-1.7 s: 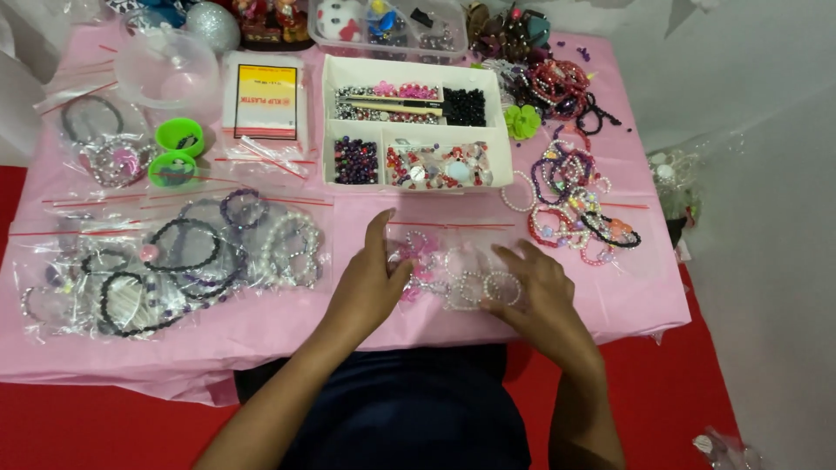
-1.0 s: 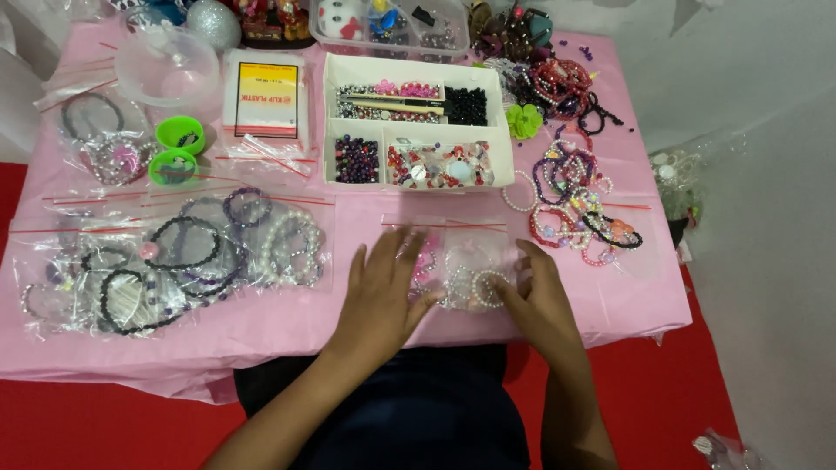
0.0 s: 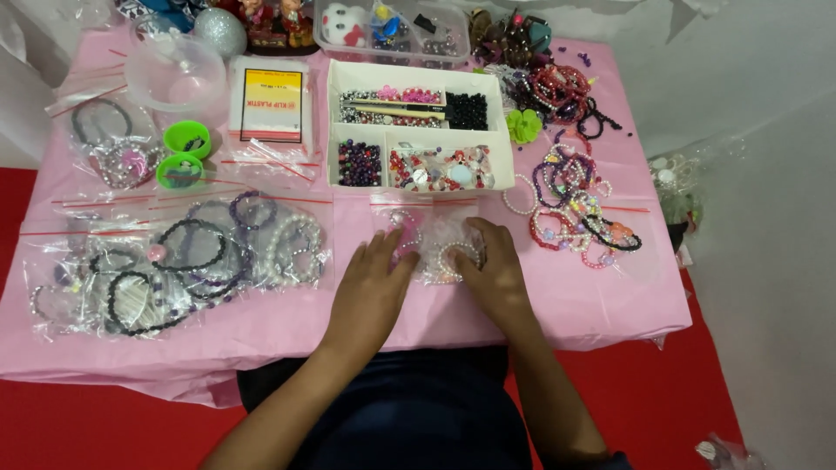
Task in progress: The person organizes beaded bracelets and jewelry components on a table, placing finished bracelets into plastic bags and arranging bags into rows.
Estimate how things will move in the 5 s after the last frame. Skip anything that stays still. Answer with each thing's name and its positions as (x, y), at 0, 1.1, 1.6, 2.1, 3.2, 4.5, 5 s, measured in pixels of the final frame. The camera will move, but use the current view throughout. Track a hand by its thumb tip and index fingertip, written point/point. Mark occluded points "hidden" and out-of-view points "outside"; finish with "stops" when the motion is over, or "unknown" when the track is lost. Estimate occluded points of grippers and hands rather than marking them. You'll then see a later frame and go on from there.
bagged silver bracelet with blue charm: (307, 248) (271, 233) (340, 267) (348, 272) (355, 256) (342, 263) (342, 263)
bagged large white pearl bracelet: (294, 248) (294, 248) (294, 248) (294, 248) (294, 248) (294, 248) (270, 248)
left hand: (410, 269)/(414, 256) (269, 251)/(269, 233) (367, 292)/(317, 230) (342, 284)/(348, 269) (360, 251)/(323, 196) (228, 246)/(224, 233) (235, 265)/(225, 255)
right hand: (455, 255)/(469, 222) (427, 268)/(417, 254) (360, 249)/(348, 229) (361, 266)/(364, 244) (434, 251)/(432, 246) (405, 270)/(401, 262) (260, 238)/(262, 215)

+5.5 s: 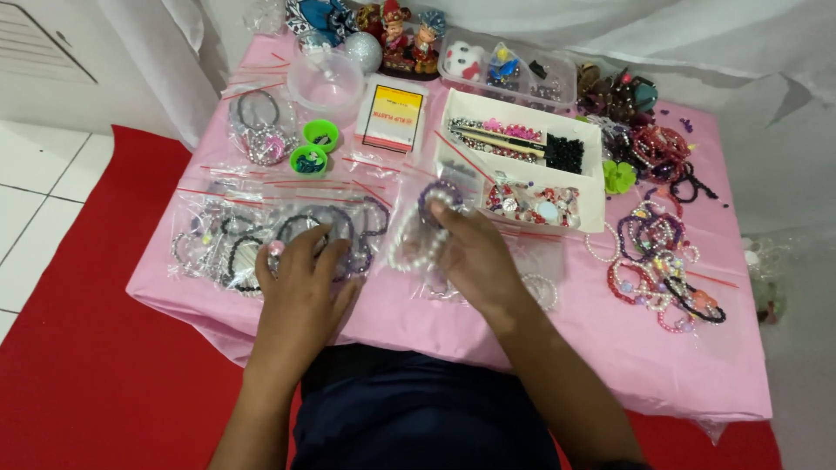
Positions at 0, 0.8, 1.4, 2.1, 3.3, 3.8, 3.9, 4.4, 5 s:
bagged large white pearl bracelet: (415, 240) (426, 264) (447, 262) (446, 260) stops
bagged small purple bracelet: (441, 204) (559, 254) (508, 274) (505, 268) (489, 269) stops
bagged thin dark purple bracelet: (333, 248) (333, 248) (333, 248) (333, 248) (286, 244) (401, 283) (415, 284) (405, 289) (438, 300)
bagged black bracelet with pink charm: (308, 232) (308, 232) (308, 232) (308, 232) (284, 245) (404, 301) (421, 304) (513, 293) (474, 324)
left hand: (362, 280)/(344, 243) (415, 256)/(418, 248) (446, 253)/(428, 216) (466, 272)/(464, 238) (284, 231)/(282, 216) (384, 281)/(392, 276) (392, 296)/(397, 265) (387, 269)/(375, 281) (446, 303)/(439, 276)
right hand: (427, 205)/(424, 209) (554, 254)/(566, 244) (512, 271)/(532, 284) (518, 263)/(527, 271) (477, 280)/(465, 286) (417, 278)/(407, 266) (433, 278)/(428, 274) (532, 262)/(526, 265) (470, 297)/(468, 292)

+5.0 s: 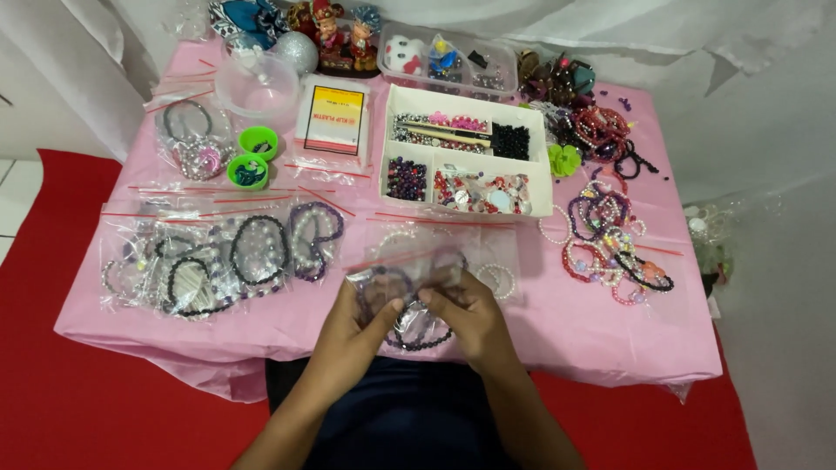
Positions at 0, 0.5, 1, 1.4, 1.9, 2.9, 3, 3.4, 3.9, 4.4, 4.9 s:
bagged thin dark purple bracelet: (388, 300) (553, 252) (515, 270) stops
bagged black bracelet with pink charm: (423, 321) (599, 267) (548, 288) (545, 293) stops
bagged large purple bracelet: (315, 239) (315, 239) (315, 239) (315, 239) (315, 239) (315, 239) (315, 239) (309, 232) (313, 219) (311, 225) (350, 205)
bagged white pearl bracelet: (310, 238) (310, 238) (310, 238) (310, 238) (310, 238) (310, 238) (310, 238) (306, 233) (319, 220) (316, 224) (350, 208)
bagged black oval bracelet: (259, 249) (259, 249) (259, 249) (259, 249) (259, 249) (259, 249) (259, 252) (223, 252) (226, 238) stops
left hand: (398, 302)/(390, 276) (341, 265)/(336, 241) (381, 259)/(388, 238) (507, 304)/(509, 277) (495, 307)/(505, 277) (295, 275)/(289, 254) (281, 274)/(279, 258) (219, 253)/(214, 249) (275, 255)/(245, 239) (287, 251)/(254, 231) (242, 289)/(238, 239)
right hand: (422, 294)/(420, 289) (595, 244)/(596, 243) (541, 267)/(543, 260) (535, 267)/(566, 263) (522, 293)/(534, 267) (413, 318)/(408, 298) (368, 324)/(364, 311) (314, 278)/(313, 241) (326, 236)/(324, 225) (317, 239)/(324, 234) (371, 193)/(356, 184)

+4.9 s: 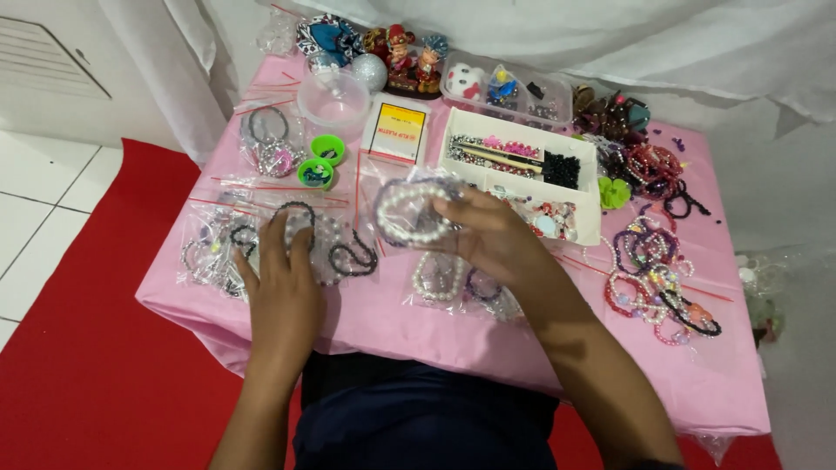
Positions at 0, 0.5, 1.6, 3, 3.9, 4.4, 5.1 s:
bagged large purple bracelet: (415, 211) (405, 279) (529, 288) (457, 272) (466, 271) stops
bagged white pearl bracelet: (417, 214) (402, 280) (432, 264) (412, 273) stops
bagged black oval bracelet: (294, 230) (294, 230) (294, 230) (294, 230) (284, 219) (427, 301) (621, 309)
left hand: (305, 279)/(308, 233) (397, 277)/(377, 287) (432, 256)/(412, 209) (415, 279)/(422, 249) (264, 218)/(257, 210) (394, 294)/(392, 295) (445, 313)/(448, 278)
right hand: (437, 203)/(422, 194) (425, 331)/(422, 285) (541, 274)/(563, 248) (459, 281)/(476, 248) (443, 283)/(438, 275) (441, 290)/(438, 289) (636, 295)/(640, 285)

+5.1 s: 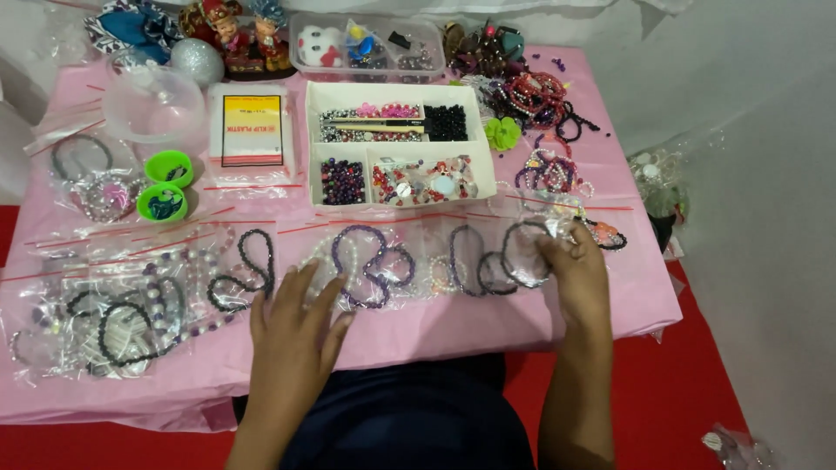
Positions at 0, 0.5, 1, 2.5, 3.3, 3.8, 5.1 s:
bagged black oval bracelet: (530, 253) (517, 272) (327, 304) (273, 281) stops
bagged white and purple bracelet: (180, 287) (180, 287) (143, 294) (338, 257) (461, 286) (443, 296) (362, 306)
bagged black figure-eight bracelet: (243, 273) (243, 273) (176, 277) (355, 242) (480, 288) (460, 294) (405, 304)
bagged red and pink bead bracelet: hidden hidden (212, 269) (212, 269) (241, 253) (247, 259) (243, 250)
left hand: (349, 318)/(342, 280) (268, 326)/(225, 279) (169, 321)/(156, 291) (231, 299)/(207, 261) (242, 274)/(228, 268) (281, 290)/(274, 245) (341, 317)/(321, 265)
right hand: (539, 237)/(541, 226) (529, 250)/(523, 228) (334, 285)/(332, 269) (364, 246)/(330, 213) (492, 282)/(482, 257) (473, 299)/(456, 273) (404, 305)/(402, 292)

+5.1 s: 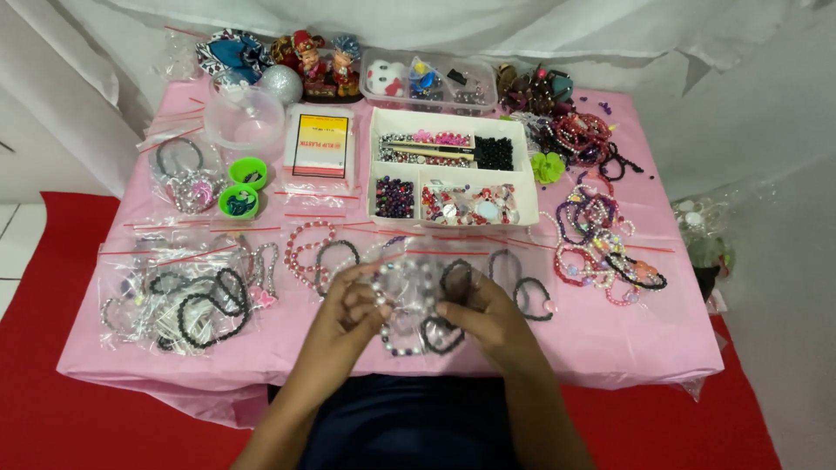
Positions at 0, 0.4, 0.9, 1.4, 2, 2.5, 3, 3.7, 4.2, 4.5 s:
bagged white and purple bracelet: (405, 307) (326, 251) (349, 260) stops
bagged black figure-eight bracelet: (447, 308) (471, 283) (488, 281) (430, 277) (401, 274) (390, 272) stops
bagged long black bead bracelet: (213, 308) (213, 308) (213, 308) (213, 308) (213, 308) (213, 308) (218, 292) (319, 311) (423, 298) (490, 272)
left hand: (386, 313)/(373, 264) (301, 246)/(307, 222) (337, 266)/(342, 244) (366, 268)/(363, 246) (361, 264)/(359, 241) (357, 265)/(357, 244) (258, 292)/(239, 262) (291, 310)/(279, 298) (376, 324)/(371, 298) (324, 305)/(327, 290)
right hand: (444, 310)/(443, 298) (467, 279)/(471, 266) (486, 278)/(492, 259) (440, 280)/(460, 231) (398, 288)/(411, 242) (385, 267)/(404, 237) (377, 289)/(395, 249) (349, 313)/(323, 294) (442, 291)/(439, 282) (500, 257)/(513, 235)

